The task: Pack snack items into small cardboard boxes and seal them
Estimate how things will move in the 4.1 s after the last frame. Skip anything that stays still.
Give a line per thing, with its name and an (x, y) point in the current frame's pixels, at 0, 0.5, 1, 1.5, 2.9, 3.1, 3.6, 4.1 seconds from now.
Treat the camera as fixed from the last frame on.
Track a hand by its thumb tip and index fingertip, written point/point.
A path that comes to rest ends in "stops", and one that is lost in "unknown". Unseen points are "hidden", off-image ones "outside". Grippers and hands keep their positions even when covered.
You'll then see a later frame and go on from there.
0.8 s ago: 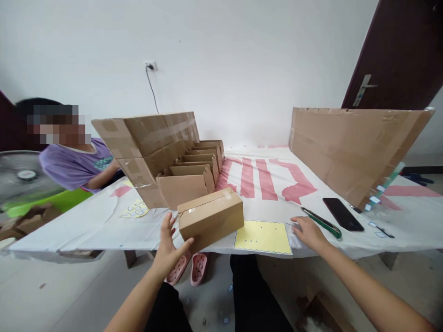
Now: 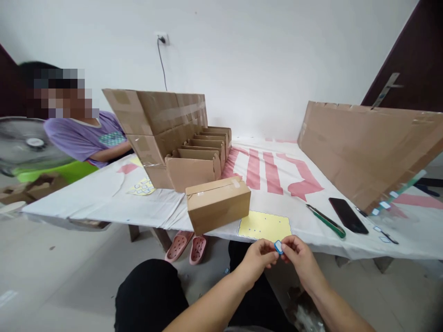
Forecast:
blue-bordered white label sticker: (278, 247) (272, 259) (266, 262) (264, 264) stops
left hand: (281, 254)/(275, 250) (272, 260)/(268, 260) (266, 261)/(264, 264) (265, 266)/(263, 267) (261, 269)/(259, 270) (262, 268)/(259, 270) (259, 269)/(257, 268) (263, 270)/(261, 271)
right hand: (279, 243)/(282, 246) (275, 257)/(276, 259) (270, 268)/(266, 266) (268, 269)/(264, 270) (291, 237)/(290, 241) (290, 241)/(287, 243) (288, 251)/(283, 239) (270, 276)/(264, 270)

